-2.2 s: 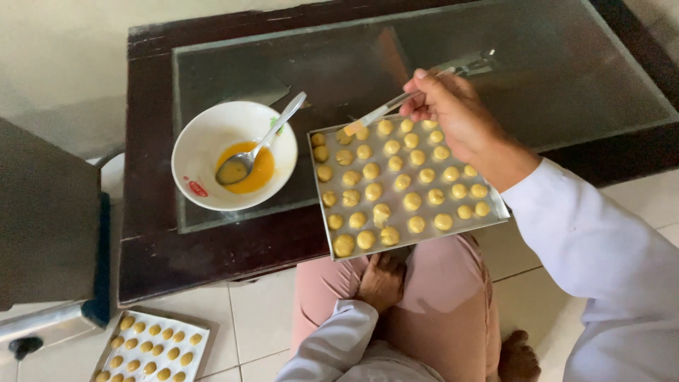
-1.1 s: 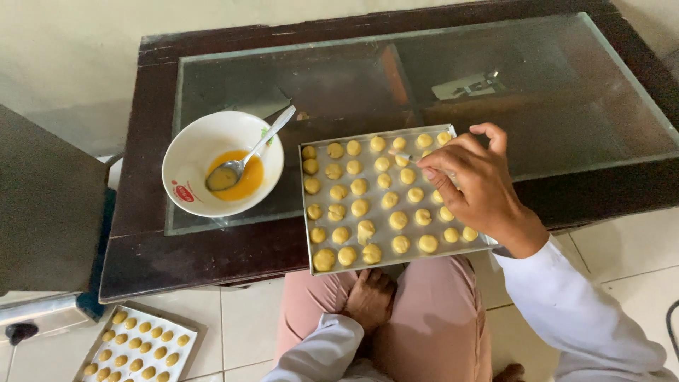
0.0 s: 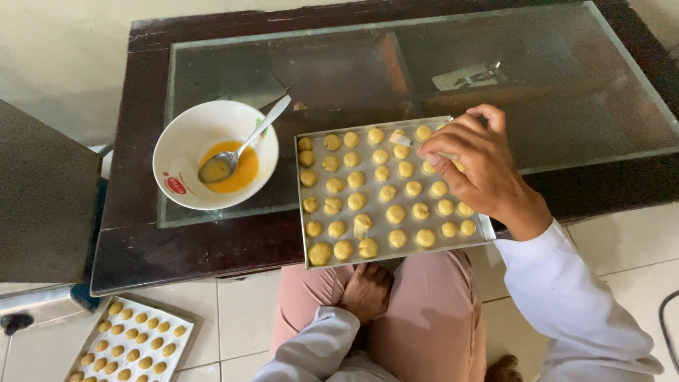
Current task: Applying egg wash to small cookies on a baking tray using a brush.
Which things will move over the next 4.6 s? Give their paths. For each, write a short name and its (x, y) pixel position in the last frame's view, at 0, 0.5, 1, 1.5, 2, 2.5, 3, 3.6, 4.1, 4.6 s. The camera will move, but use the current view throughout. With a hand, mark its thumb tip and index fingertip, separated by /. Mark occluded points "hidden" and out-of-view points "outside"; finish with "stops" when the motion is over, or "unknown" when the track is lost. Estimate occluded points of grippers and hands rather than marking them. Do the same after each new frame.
small white-handled brush: (426, 150) (456, 121) (442, 146) (458, 134) (448, 138) (431, 159) (454, 149) (476, 164) (442, 197) (456, 158)
left hand: (389, 292)/(387, 278) (388, 292)/(387, 280) (387, 294)/(387, 280) (389, 289)/(386, 280) (387, 292)/(384, 281) (388, 289)/(383, 282) (390, 289)/(382, 283) (408, 301)/(386, 285) stops
right hand: (429, 153)/(424, 158) (475, 111)/(464, 115) (448, 146)/(441, 147) (478, 122)/(465, 128) (464, 126)/(457, 130) (432, 163)/(429, 160) (472, 141)/(459, 147) (501, 154)/(486, 161) (456, 208)/(446, 207) (474, 144)/(465, 154)

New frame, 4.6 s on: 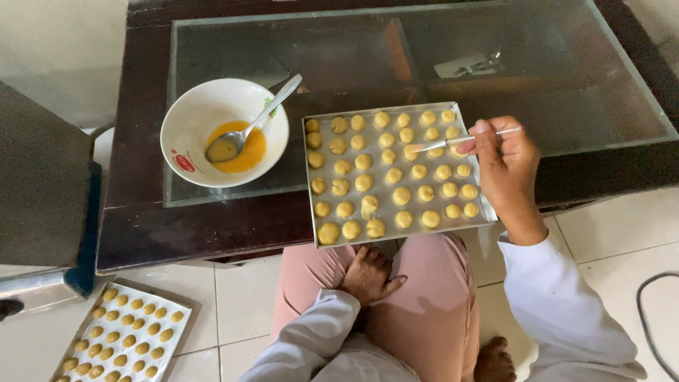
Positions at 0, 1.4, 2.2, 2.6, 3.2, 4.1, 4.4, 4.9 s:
small white-handled brush: (463, 139) (275, 145) (454, 123) (461, 135) (444, 174) (473, 142) (460, 129) (332, 129)
right hand: (481, 125)/(471, 135) (278, 155)/(269, 147) (468, 108)/(455, 118) (474, 125)/(468, 129) (453, 188)/(445, 179) (495, 131)/(484, 136) (474, 113)/(465, 124) (339, 127)/(333, 120)

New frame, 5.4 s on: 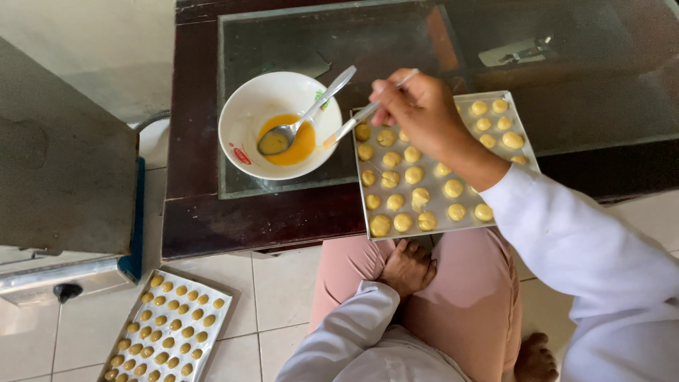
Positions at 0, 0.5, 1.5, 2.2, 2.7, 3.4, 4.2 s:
small white-handled brush: (369, 108) (535, 160) (529, 176) (523, 162) (541, 165) (544, 198) (566, 186)
right hand: (378, 87)/(374, 103) (562, 149)/(546, 157) (540, 180)/(529, 177) (538, 157)/(522, 157) (564, 161)/(546, 162) (574, 192)/(555, 195) (597, 177)/(583, 182)

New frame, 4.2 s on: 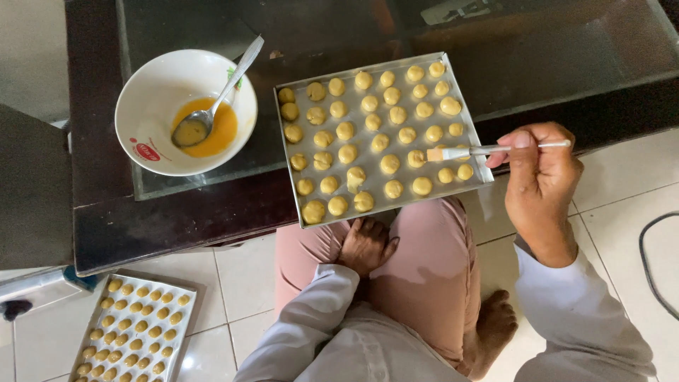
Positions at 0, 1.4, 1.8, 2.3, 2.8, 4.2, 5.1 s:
small white-handled brush: (496, 149) (483, 149) (474, 167) (459, 159) (461, 156) (224, 112) (481, 175)
right hand: (524, 136)/(514, 143) (497, 137)/(488, 141) (486, 156)/(492, 165) (472, 155)/(473, 156) (478, 158)/(471, 152) (210, 105)/(217, 97) (508, 160)/(488, 171)

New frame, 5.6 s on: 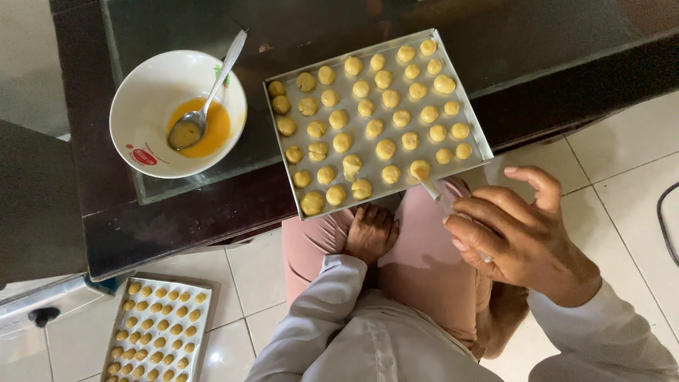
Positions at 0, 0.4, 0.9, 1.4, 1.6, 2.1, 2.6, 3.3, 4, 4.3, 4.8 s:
small white-handled brush: (452, 214) (496, 164) (469, 183) (457, 204) (473, 191) outside (438, 33) (448, 18) (464, 6) (453, 6) (456, 18)
left hand: (399, 223)/(390, 220) (399, 223)/(391, 219) (398, 223)/(390, 221) (399, 223)/(390, 219) (400, 221)/(392, 218) (400, 221)/(393, 214) (399, 216)/(396, 199) (400, 249)/(397, 231) (398, 218)/(395, 201) (398, 218)/(393, 205) (399, 219)/(390, 218)
right hand: (463, 225)/(453, 225) (525, 154)/(505, 160) (490, 179)/(472, 185) (469, 213)/(459, 212) (495, 201)/(478, 198) outside (456, 24)/(443, 38) (472, 7)/(456, 23) outside outside/(462, 4) outside/(469, 5)

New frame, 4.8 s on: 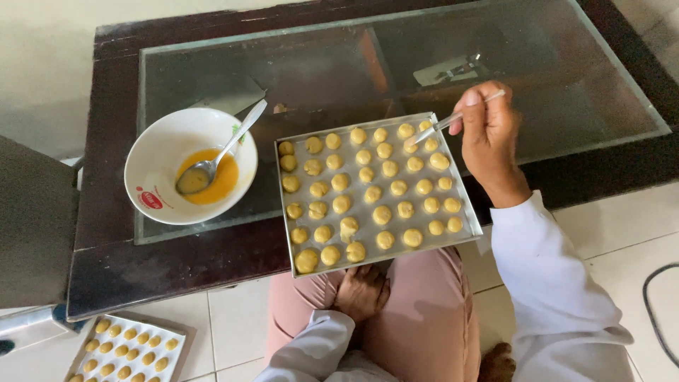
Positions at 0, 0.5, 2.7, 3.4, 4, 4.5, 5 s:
small white-handled brush: (454, 118) (428, 167) (458, 183) (502, 187) (475, 208) (472, 206) (487, 178)
left hand: (390, 284)/(382, 281) (391, 283)/(381, 279) (387, 348)/(354, 358) (337, 313)/(338, 288) stops
right hand: (474, 95)/(466, 108) (434, 174)/(431, 173) (475, 182)/(463, 182) (533, 179)/(515, 183) (486, 212)/(476, 208) (491, 207)/(473, 208) (516, 162)/(503, 171)

